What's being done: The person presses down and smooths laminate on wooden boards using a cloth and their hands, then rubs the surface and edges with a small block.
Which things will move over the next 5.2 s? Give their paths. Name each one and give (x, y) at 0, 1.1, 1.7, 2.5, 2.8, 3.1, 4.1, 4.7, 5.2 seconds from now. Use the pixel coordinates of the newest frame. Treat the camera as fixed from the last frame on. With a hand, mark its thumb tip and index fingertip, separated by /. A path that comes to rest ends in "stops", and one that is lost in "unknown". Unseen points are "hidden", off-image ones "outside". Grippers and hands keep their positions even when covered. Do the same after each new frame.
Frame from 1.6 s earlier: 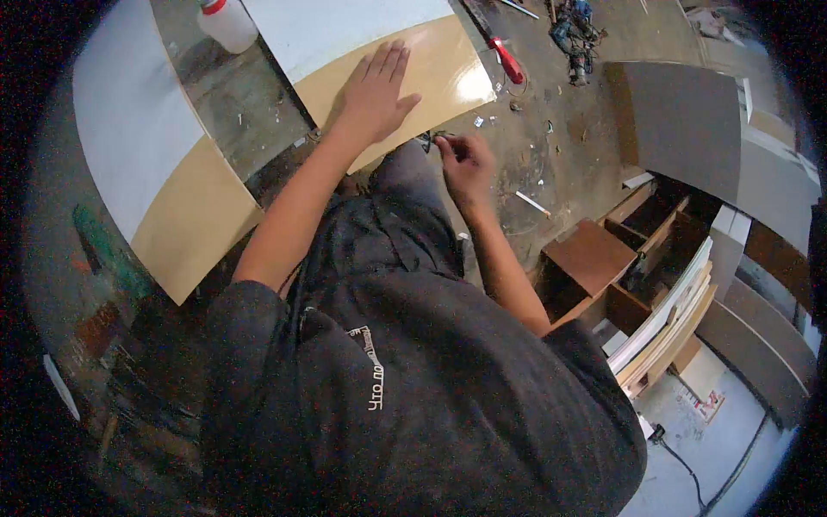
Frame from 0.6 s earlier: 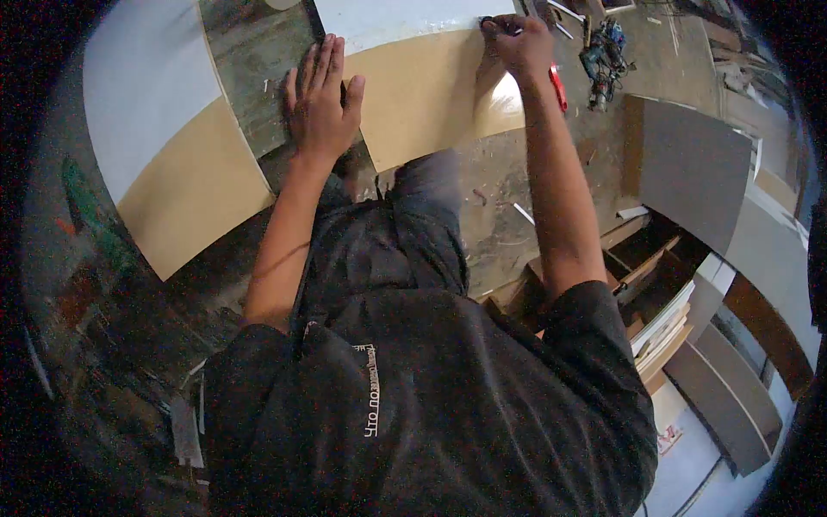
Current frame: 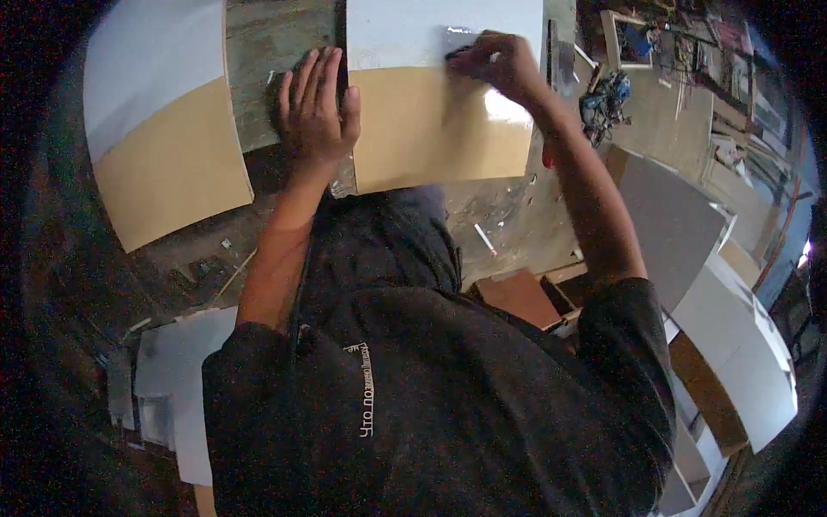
small dark cloth: (460, 58) (412, 58) (394, 56) (410, 62) (476, 68) (440, 64) (491, 70) (414, 63) (480, 64)
left hand: (354, 85)/(338, 50) (342, 81)/(310, 58) (331, 84)/(303, 61) (329, 87)/(301, 64) (327, 88)/(305, 65) (329, 87)/(304, 64) (326, 94)/(306, 72) stops
right hand: (455, 68)/(462, 59) (399, 63)/(425, 57) (378, 56)/(403, 51) (394, 58)/(424, 59) (460, 65)/(483, 74) (436, 63)/(459, 65) (473, 61)/(499, 66) (402, 61)/(432, 64) (467, 54)/(488, 61)

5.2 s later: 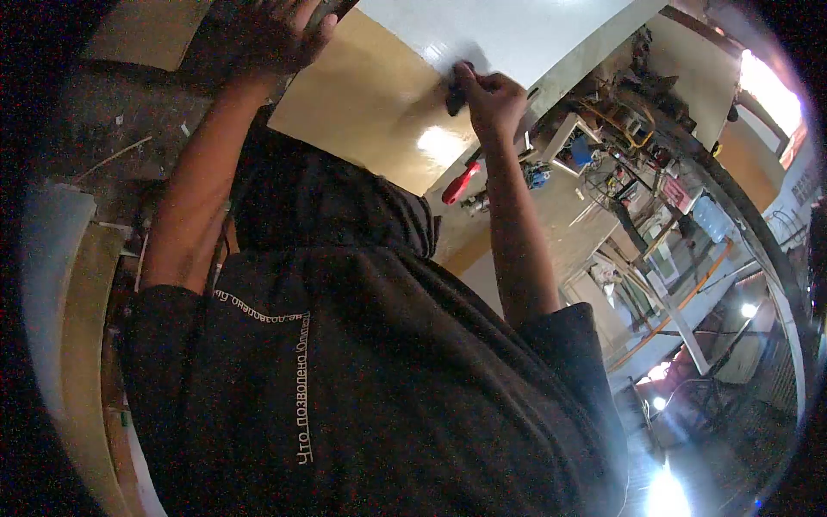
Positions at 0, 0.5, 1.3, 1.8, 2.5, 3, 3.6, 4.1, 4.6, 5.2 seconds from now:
small dark cloth: (459, 83) (478, 106) (431, 58) (460, 83) (477, 100) (485, 111) (448, 74) (507, 109) (495, 119) (446, 77)
left hand: (338, 11)/outside (336, 12)/outside (341, 20)/outside (334, 21)/outside (334, 15)/outside (333, 16)/outside (332, 14)/outside (321, 14)/outside (325, 11)/outside (328, 11)/outside
right hand: (456, 68)/(466, 85) (480, 92)/(487, 106) (422, 56)/(431, 63) (456, 85)/(460, 90) (471, 98)/(476, 105) (482, 111)/(486, 118) (451, 72)/(453, 76) (506, 101)/(504, 108) (498, 115)/(499, 122) (453, 70)/(462, 76)

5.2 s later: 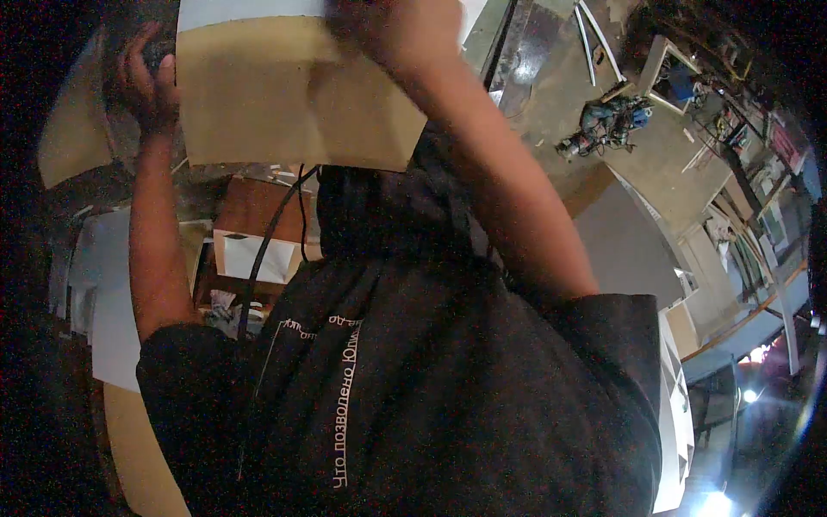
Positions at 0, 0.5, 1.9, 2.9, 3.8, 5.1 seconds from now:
small dark cloth: (344, 16) (418, 23) (333, 31) outside (459, 31) (424, 26)
right hand: (344, 3)/outside (399, 32)/(429, 29) (316, 43)/(355, 29) outside (441, 60)/(457, 25) (396, 34)/(421, 22)

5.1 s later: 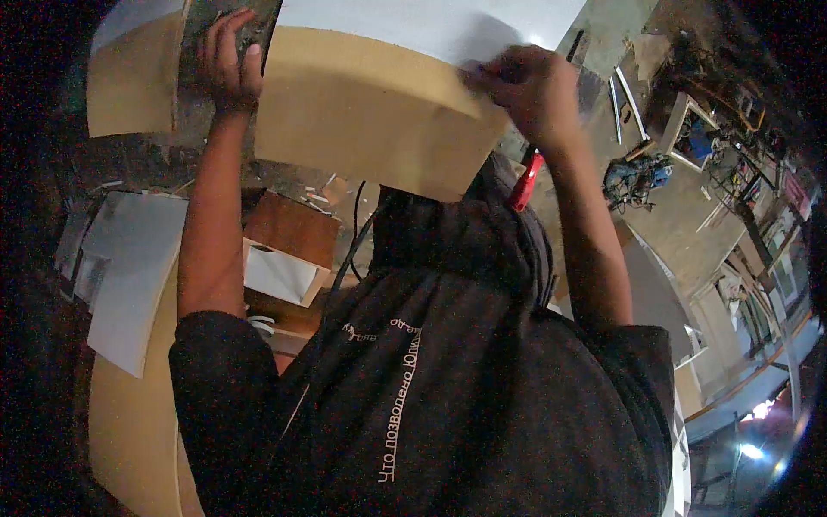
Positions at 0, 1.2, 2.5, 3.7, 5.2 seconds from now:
small dark cloth: (494, 72) (532, 92) (511, 101) (308, 11) (448, 58)
right hand: (470, 76)/(491, 69) (527, 96)/(533, 87) (522, 118)/(520, 93) (312, 13)/(316, 8) (440, 63)/(451, 50)

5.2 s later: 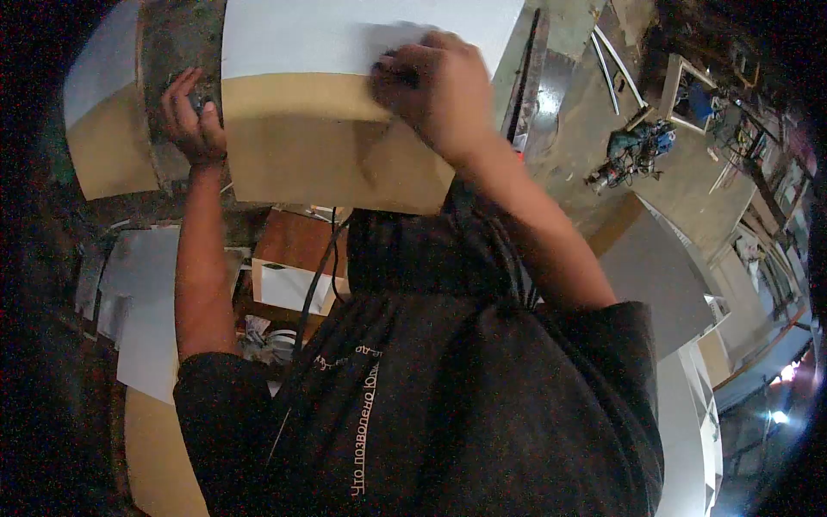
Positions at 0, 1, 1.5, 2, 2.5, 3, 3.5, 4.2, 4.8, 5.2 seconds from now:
small dark cloth: (392, 74) (225, 55) (462, 86) (423, 119) (414, 133) (423, 105) (378, 132) (482, 122) (462, 151) (456, 157)
left hand: (212, 98)/(201, 68) (214, 95)/(203, 65) (233, 91)/(210, 59) (325, 133)/(318, 68) (324, 130)/(345, 82) (240, 109)/(246, 55) (236, 103)/(227, 47) (233, 104)/(223, 48) (237, 97)/(231, 42) (243, 86)/(241, 32)
right hand: (384, 81)/(394, 64) (232, 46)/(247, 46) (443, 81)/(466, 94) (407, 106)/(421, 107) (405, 119)/(416, 128) (409, 85)/(418, 102) (369, 118)/(381, 126) (466, 113)/(482, 131) (452, 139)/(465, 152) (445, 147)/(460, 159)

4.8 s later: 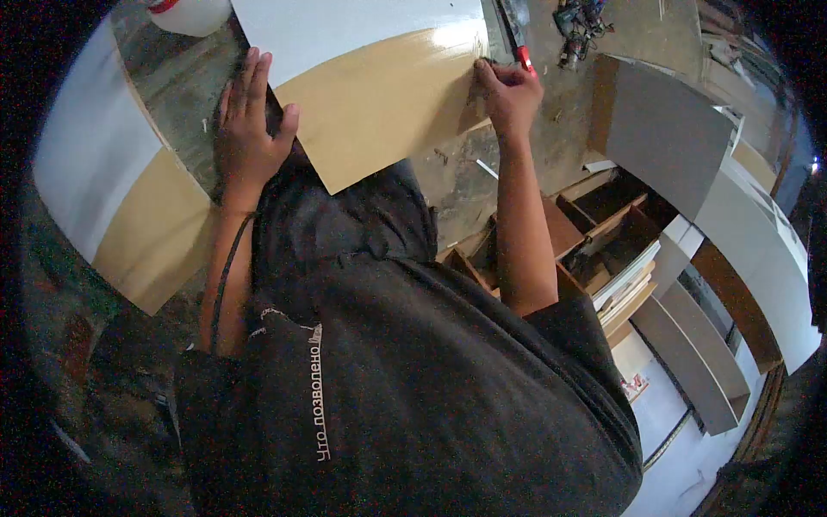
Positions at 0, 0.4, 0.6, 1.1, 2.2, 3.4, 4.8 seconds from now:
small dark cloth: (488, 66) (489, 70) (487, 33) (485, 21) (326, 111) (489, 135) (297, 173)
left hand: (293, 101)/(269, 53) (293, 90)/(273, 43) (290, 91)/(273, 45) (296, 74)/(273, 30) (272, 82)/(263, 36) (467, 128)/(491, 94) (283, 185)/(291, 177)
right hand: (478, 60)/(489, 67) (479, 66)/(491, 72) (478, 33)/(489, 31) (480, 16)/(486, 19) (326, 109)/(322, 97) (489, 133)/(493, 134) (295, 168)/(291, 159)

